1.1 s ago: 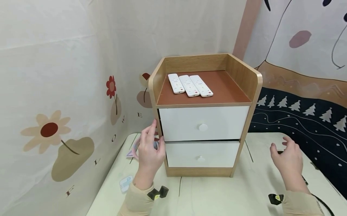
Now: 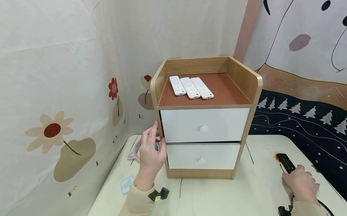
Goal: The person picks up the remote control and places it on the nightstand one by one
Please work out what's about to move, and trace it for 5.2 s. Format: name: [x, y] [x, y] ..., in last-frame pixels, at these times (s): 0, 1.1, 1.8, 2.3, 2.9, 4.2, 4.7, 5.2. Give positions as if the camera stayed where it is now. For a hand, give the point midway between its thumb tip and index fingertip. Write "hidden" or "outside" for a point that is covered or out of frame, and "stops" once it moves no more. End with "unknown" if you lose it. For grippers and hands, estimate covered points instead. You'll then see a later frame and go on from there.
black remote control: [287, 164] [279, 160] [267, 139] [268, 119] [282, 92] [234, 94] [233, 96] [229, 95]
right hand: [290, 174] [278, 167] [265, 145] [264, 126] [284, 101] [235, 104] [234, 103] [229, 100]

